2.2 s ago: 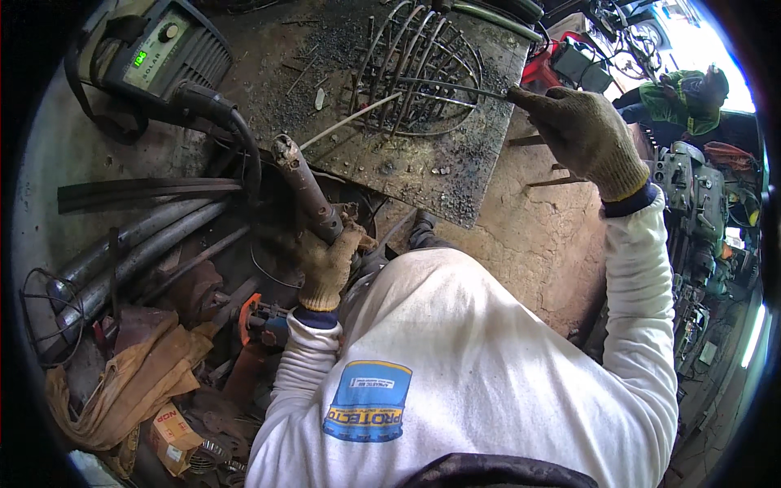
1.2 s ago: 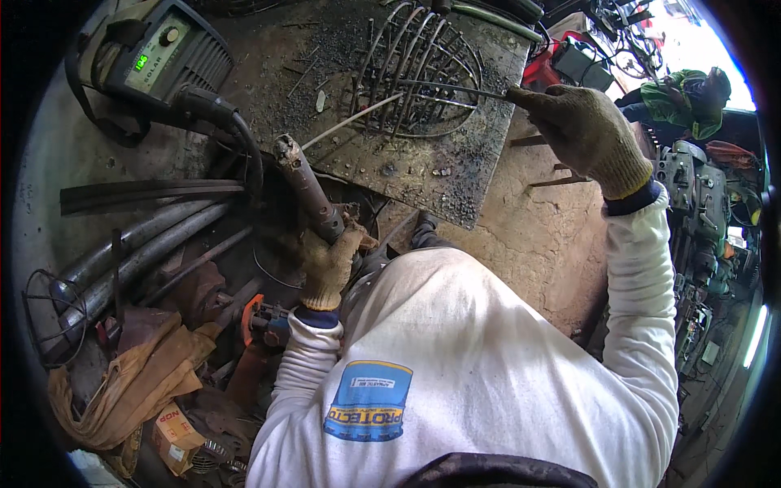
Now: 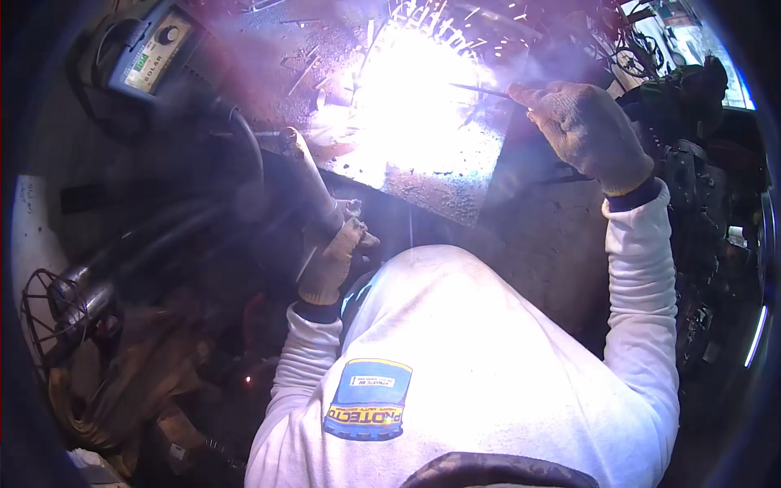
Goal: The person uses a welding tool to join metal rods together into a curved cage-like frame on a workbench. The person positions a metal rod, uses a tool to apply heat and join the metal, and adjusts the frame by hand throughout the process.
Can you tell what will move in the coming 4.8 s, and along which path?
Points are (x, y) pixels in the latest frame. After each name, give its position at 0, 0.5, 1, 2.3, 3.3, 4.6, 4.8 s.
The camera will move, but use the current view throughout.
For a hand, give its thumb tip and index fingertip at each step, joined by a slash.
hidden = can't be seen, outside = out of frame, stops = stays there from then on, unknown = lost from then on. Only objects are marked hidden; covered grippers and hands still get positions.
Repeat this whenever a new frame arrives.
welding electrode holder with electrode: (314, 184) (304, 189) hidden (311, 177) (308, 179) (294, 180) (297, 181)
right hand: (537, 114)/(532, 101) (565, 105)/(551, 92) (536, 111)/(520, 91) (540, 105)/(523, 89) (534, 107)/(507, 89) stops

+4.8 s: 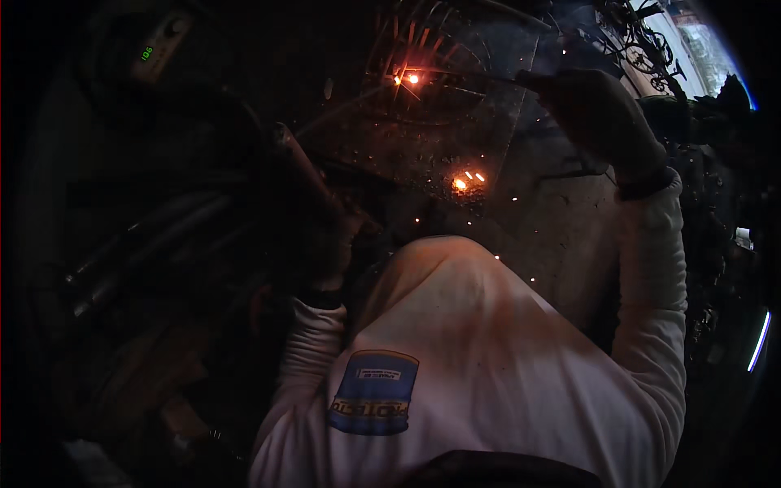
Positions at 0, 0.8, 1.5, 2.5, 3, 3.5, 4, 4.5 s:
welding electrode holder with electrode: (305, 172) (311, 172) (293, 186) (290, 192) (289, 192) (290, 197) stops
thin dark metal rod: (464, 73) (462, 73) (474, 78) (451, 109) (451, 109) (452, 111) stops
left hand: (354, 213)/(352, 194) (361, 210)/(354, 201) (348, 217)/(340, 205) (347, 221)/(338, 209) (349, 220)/(342, 207) (352, 222)/(343, 206) (354, 229)/(347, 215) (351, 226)/(342, 210)
right hand: (549, 97)/(522, 80) (550, 99)/(521, 76) (567, 115)/(545, 94) (542, 146)/(512, 115) (538, 146)/(511, 121) (535, 149)/(514, 125) (533, 156)/(522, 132) (536, 165)/(512, 130)

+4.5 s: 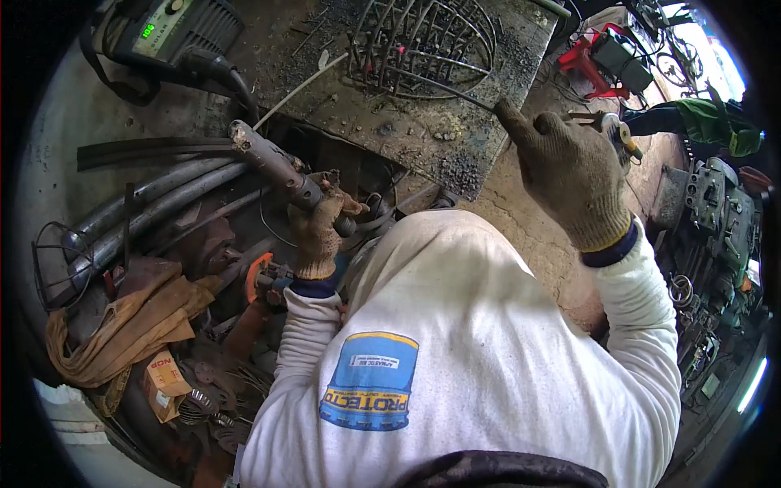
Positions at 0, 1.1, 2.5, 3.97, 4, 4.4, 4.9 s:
welding electrode holder with electrode: (277, 166) (282, 163) (303, 146) (291, 143) (293, 144) (315, 143) (317, 140)
thin dark metal rod: (443, 87) (486, 47) (451, 51) hidden hidden (455, 49) (454, 49)
left hand: (337, 196)/(331, 179) (344, 193)/(336, 178) (355, 189)/(346, 168) (348, 184)/(341, 162) (348, 183)/(343, 161) (368, 187)/(358, 176) (361, 177)/(358, 168)
right hand: (533, 145)/(507, 104) (584, 102)/(554, 71) (545, 89)/(511, 60) (548, 88)/(521, 65) (548, 88)/(518, 64) (549, 87)/(511, 58) (550, 89)/(521, 64)

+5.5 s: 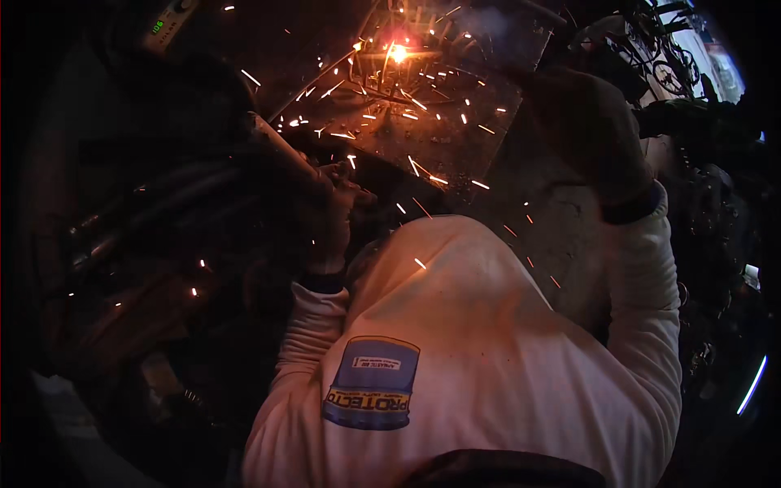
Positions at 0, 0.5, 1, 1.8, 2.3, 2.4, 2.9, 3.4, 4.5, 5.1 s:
welding electrode holder with electrode: (287, 160) (289, 165) (284, 175) (292, 171) (293, 171) (291, 171) (293, 166) (297, 162) (317, 151) (318, 148)
thin dark metal rod: (454, 59) (453, 56) (471, 83) (471, 53) (445, 53) (445, 53) (448, 54) stops
left hand: (348, 182)/(341, 170) (348, 194)/(340, 178) (345, 200)/(337, 191) (351, 200)/(345, 189) (351, 201)/(345, 192) (350, 203)/(343, 191) (352, 193)/(351, 192) (356, 193)/(352, 189) (366, 184)/(359, 179) (365, 184)/(356, 175)
right hand: (534, 94)/(508, 69) (545, 95)/(508, 68) (562, 136)/(540, 107) (566, 99)/(540, 72) (535, 88)/(500, 62) (532, 82)/(498, 60) (534, 91)/(504, 65) (534, 91)/(505, 64) (538, 99)/(508, 68) (539, 102)/(509, 67)

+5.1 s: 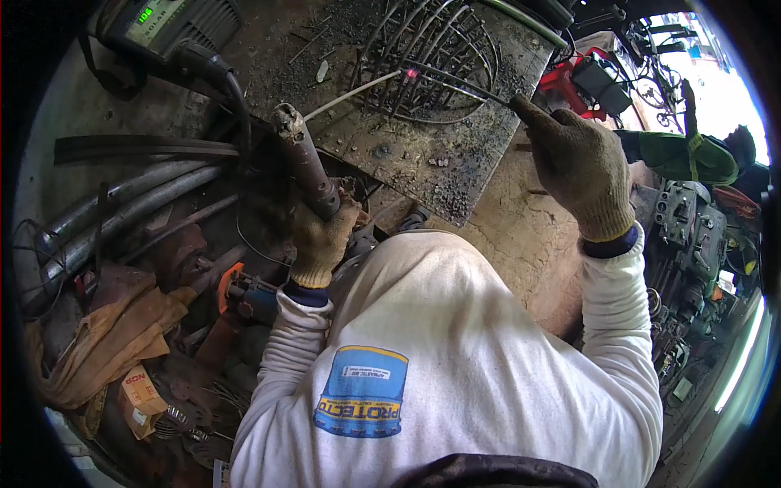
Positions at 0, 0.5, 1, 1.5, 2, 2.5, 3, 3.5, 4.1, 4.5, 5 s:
welding electrode holder with electrode: (306, 161) (310, 160) (318, 153) (310, 153) (301, 153) (311, 155) (317, 152) (321, 155) (292, 164) stops
left hand: (354, 202)/(345, 192) (358, 205)/(347, 193) (364, 204)/(347, 189) (360, 195)/(357, 181) (344, 196)/(340, 180) (355, 202)/(347, 188) (358, 199)/(347, 186) (356, 193)/(359, 183) (340, 204)/(328, 187) (344, 205)/(341, 194) (346, 207)/(340, 196)
right hand: (542, 134)/(517, 97) (544, 137)/(518, 96) (542, 134)/(518, 97) (544, 138)/(541, 123) (541, 136)/(513, 102) (539, 129)/(511, 95) (541, 128)/(515, 96) (542, 127)/(533, 115) (551, 137)/(538, 110) (540, 128)/(510, 98) (538, 127)/(514, 100)

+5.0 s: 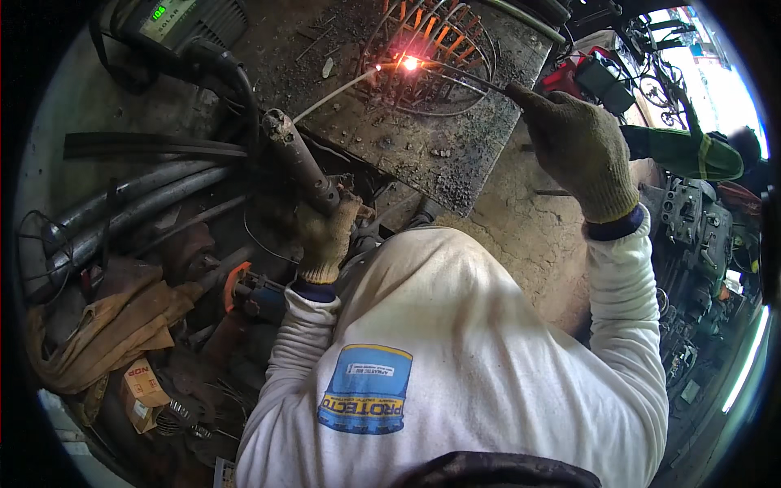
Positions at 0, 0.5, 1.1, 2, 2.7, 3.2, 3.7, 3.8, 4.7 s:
welding electrode holder with electrode: (300, 161) (298, 163) (296, 166) (291, 175) stops
thin dark metal rod: (458, 71) (455, 70) (455, 70) (472, 75) (476, 108) (475, 74) (462, 67) (464, 67) (453, 102)
left hand: (352, 198)/(346, 187) (351, 198)/(342, 189) (352, 202)/(345, 192) (352, 206)/(342, 193) stops
right hand: (536, 114)/(511, 88) (535, 114)/(511, 88) (535, 110)/(510, 87) (553, 122)/(529, 93) (550, 164)/(532, 139) (554, 126)/(536, 101) (543, 113)/(518, 88) (544, 114)/(519, 87) (536, 146)/(514, 120)

